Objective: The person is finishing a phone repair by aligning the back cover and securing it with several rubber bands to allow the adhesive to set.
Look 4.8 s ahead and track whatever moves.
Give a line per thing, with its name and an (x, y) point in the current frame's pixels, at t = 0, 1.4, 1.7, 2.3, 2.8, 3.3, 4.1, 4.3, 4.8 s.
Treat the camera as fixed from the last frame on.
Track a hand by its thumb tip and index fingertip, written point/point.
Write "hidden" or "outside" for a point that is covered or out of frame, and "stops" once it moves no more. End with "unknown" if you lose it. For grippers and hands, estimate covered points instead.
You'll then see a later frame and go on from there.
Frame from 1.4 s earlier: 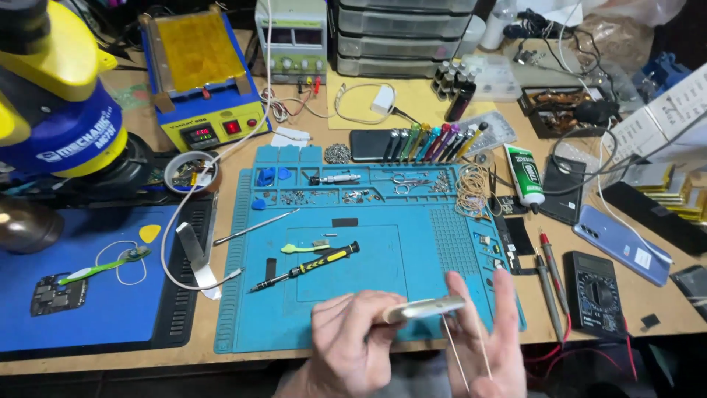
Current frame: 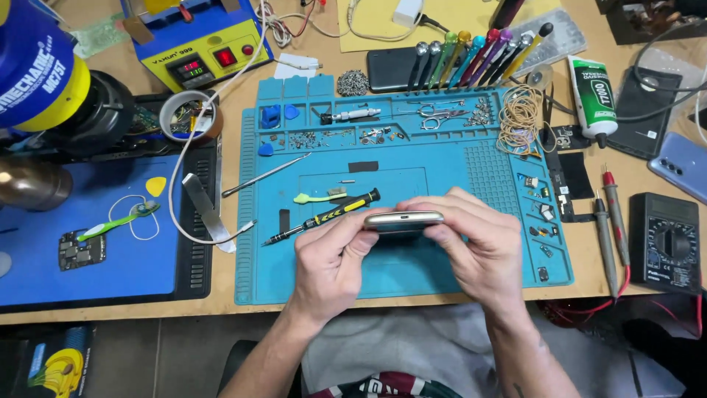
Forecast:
gold smartphone: (402, 226) (378, 260) (383, 267) (382, 267) (383, 266) (386, 238) (458, 256) (461, 258) (360, 245)
tan rubber band: hidden (390, 242) (397, 250) (393, 247) (400, 248) (402, 264) (432, 282) (429, 286) (374, 264)
left hand: (372, 230)/(387, 210) (361, 249)/(376, 235) (372, 261)/(377, 245) (379, 257)/(375, 240) (387, 260)/(388, 237) (399, 254)/(408, 241) (430, 286)/(420, 260) (430, 286)/(419, 265) (365, 249)/(370, 220)
right hand: (426, 228)/(407, 211) (403, 273)/(414, 248) (417, 263)/(422, 249) (423, 255)/(421, 238) (414, 266)/(416, 249) (409, 272)/(416, 263) (412, 271)/(423, 260) (408, 268)/(422, 258) (462, 217)/(460, 197)

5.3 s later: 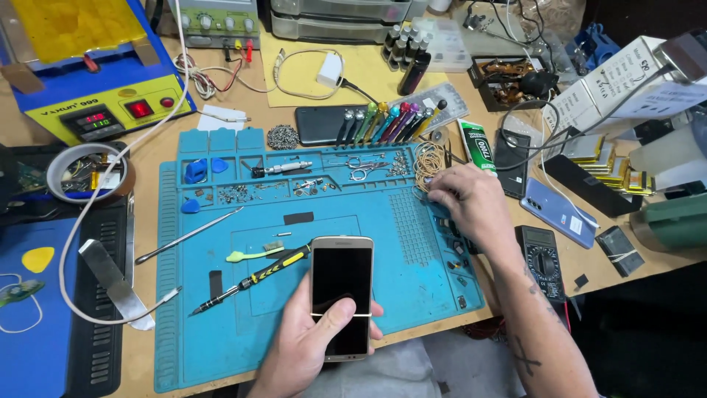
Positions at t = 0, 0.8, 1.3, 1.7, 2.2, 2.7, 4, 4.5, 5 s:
gold smartphone: (341, 296) (353, 309) (358, 328) (367, 340) outside (345, 357) (388, 303) (348, 266) (358, 275)
tan rubber band: (348, 315) (358, 332) (362, 358) (366, 378) outside (358, 388) hidden (351, 285) (354, 290)
tan rubber band: (429, 186) (406, 262) (398, 312) (422, 309) (391, 397) (413, 321) (417, 323) (346, 256) (355, 280)
left hand: (352, 297)/(356, 266) (363, 313)/(374, 292) (364, 342)/(393, 306) (367, 362)/(384, 324) (396, 392)/(413, 357) (368, 360)/(381, 326) (429, 299)/(443, 278) (345, 268)/(345, 245) (327, 288)/(332, 263)
right hand: (426, 193)/(430, 192) (430, 279)/(421, 271) (409, 312)/(402, 314) (419, 322)/(446, 237) outside/(346, 333) (561, 318)/(508, 307) (424, 301)/(421, 225) (372, 244)/(370, 243) (383, 271)/(376, 253)

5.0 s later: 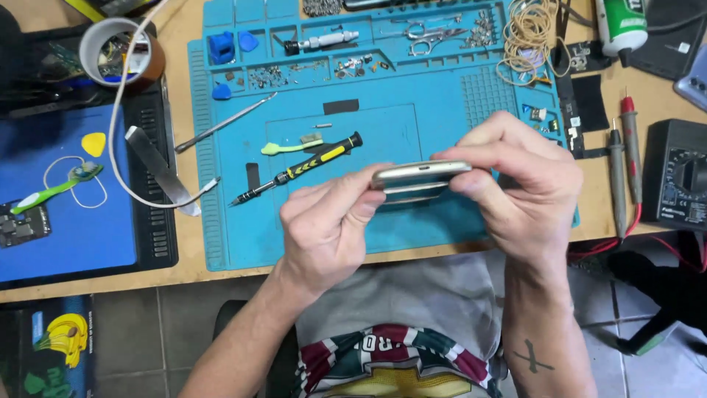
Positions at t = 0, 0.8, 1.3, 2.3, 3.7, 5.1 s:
gold smartphone: (418, 182) (428, 198) (430, 187) (451, 182) (340, 191) (399, 188)
tan rubber band: (411, 200) hidden hidden hidden (372, 219) (378, 216)
tan rubber band: (413, 188) (414, 194) (414, 198) (418, 197) (359, 207) (378, 210)
left hand: (377, 195)/(385, 166) (391, 200)/(401, 187) (383, 199)/(393, 186) (371, 191)/(396, 178) (351, 181)/(347, 171) (420, 204)/(400, 187)
right hand: (452, 179)/(445, 156) (438, 193)/(436, 186) (430, 201)/(436, 198) (449, 191)/(450, 203) (392, 261)/(392, 218) (497, 145)/(493, 124)

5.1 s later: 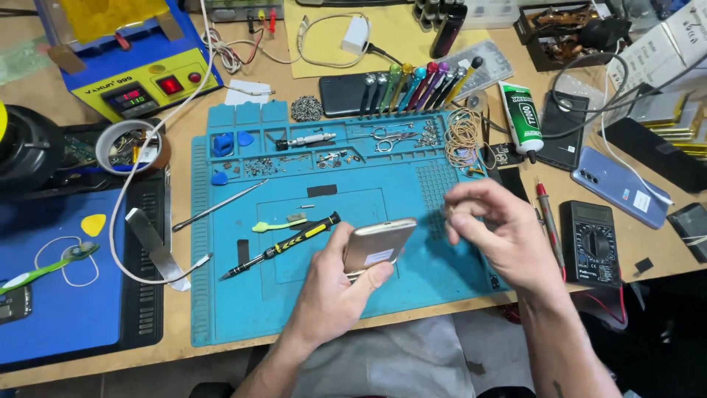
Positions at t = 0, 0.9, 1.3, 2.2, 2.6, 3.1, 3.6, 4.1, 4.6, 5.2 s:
gold smartphone: (373, 252) (389, 318) (378, 337) (411, 278) (398, 270) (386, 241) (370, 226) (373, 224) (378, 221) (381, 220)
tan rubber band: (356, 277) (377, 356) (376, 368) hidden hidden hidden (361, 247) (362, 246) (366, 244) (368, 244)
tan rubber band: (356, 272) (389, 346) hidden hidden hidden hidden (363, 244) (363, 243) (367, 241) (369, 242)
tan rubber band: (451, 214) (453, 281) (390, 319) (458, 328) (437, 276) (404, 253) (370, 229) (371, 232) stops
left hand: (392, 266)/(374, 252) (404, 320)/(423, 305) (420, 331)/(418, 336) (399, 275)/(414, 241) (451, 297)/(457, 262) (384, 253)/(386, 239) (338, 227)/(342, 231) (335, 231)/(344, 232) stops
right hand: (449, 216)/(444, 200) (455, 333)/(460, 187) (405, 365)/(362, 343) (459, 351)/(508, 249) (440, 287)/(459, 191) (428, 233)/(407, 202) (395, 211)/(405, 227) (401, 223)/(405, 231) (400, 226)/(405, 237) (400, 226)/(403, 239)

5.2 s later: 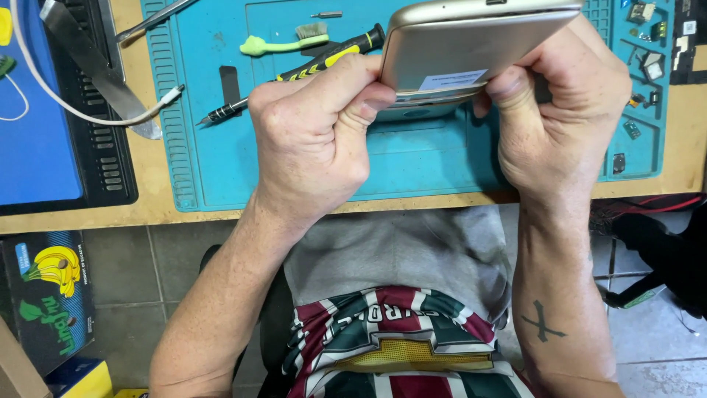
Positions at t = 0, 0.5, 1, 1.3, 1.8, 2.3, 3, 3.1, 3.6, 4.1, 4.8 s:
gold smartphone: (462, 57) (462, 53) (404, 98) (411, 100) (449, 134) (438, 147) (429, 158) (421, 177) (423, 185) (388, 181) (420, 170)
tan rubber band: (431, 103) (432, 100) (423, 119) (418, 131) (410, 149) (430, 193) (423, 197) (418, 218) (423, 237) (377, 231) (437, 217)
tan rubber band: (433, 98) (434, 96) (427, 114) (424, 125) (418, 142) (450, 180) (437, 184) (433, 205) (439, 224) (399, 221) (451, 203)
tan rubber band: (440, 91) (440, 88) (435, 108) (432, 119) (428, 138) (463, 169) (450, 175) (447, 196) (454, 210) (414, 210) (461, 191)
tan rubber band: hidden hidden hidden outside (617, 66) (572, 108) (654, 167) (630, 148) (534, 184) (581, 177) (560, 174)
left hand: (371, 80)/(395, 81) (373, 79)/(395, 84) (431, 114)/(406, 95) (443, 127)/(399, 88) (475, 190)/(444, 103) (474, 146)/(482, 118) (459, 152)/(468, 131) (454, 168)/(474, 139) (455, 178)/(487, 164) (417, 206)/(456, 156) (447, 180)/(467, 128)
right hand: (503, 67)/(489, 99) (497, 64)/(490, 106) (590, 18)/outside outside (637, 62)/(635, 20) (659, 140)/(594, 130) outside (674, 162)/(691, 109) (600, 193)/(568, 190) (590, 281)/outside outside

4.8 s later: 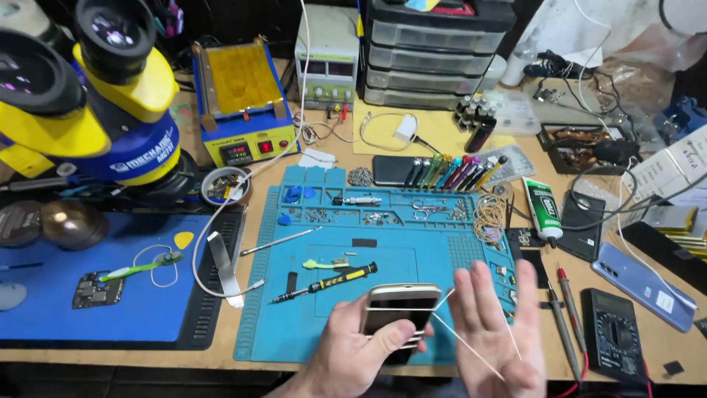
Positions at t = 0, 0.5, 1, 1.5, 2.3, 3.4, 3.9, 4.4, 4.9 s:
gold smartphone: (398, 321) (421, 318) (426, 288) (437, 324) (437, 321) (407, 309) (405, 284) (396, 287) (403, 284)
tan rubber band: (458, 326) (433, 328) (459, 324) (475, 354) (445, 340) hidden hidden (396, 291) (399, 288)
left hand: (409, 323)/(419, 304) (408, 330)/(437, 285) (415, 294)/(421, 240) (447, 313)/(453, 295) (448, 323)/(441, 272) (428, 307)/(456, 352) (411, 309)/(435, 287) (371, 280)/(381, 270) (366, 285)/(377, 275)
right hand: (515, 373)/(536, 269) outside/(447, 370) (439, 387)/(517, 315) (505, 388)/(497, 276) (465, 387)/(447, 365) (456, 363)/(432, 308) (448, 287)/(438, 262) (423, 279)/(420, 274) (428, 286)/(424, 280)

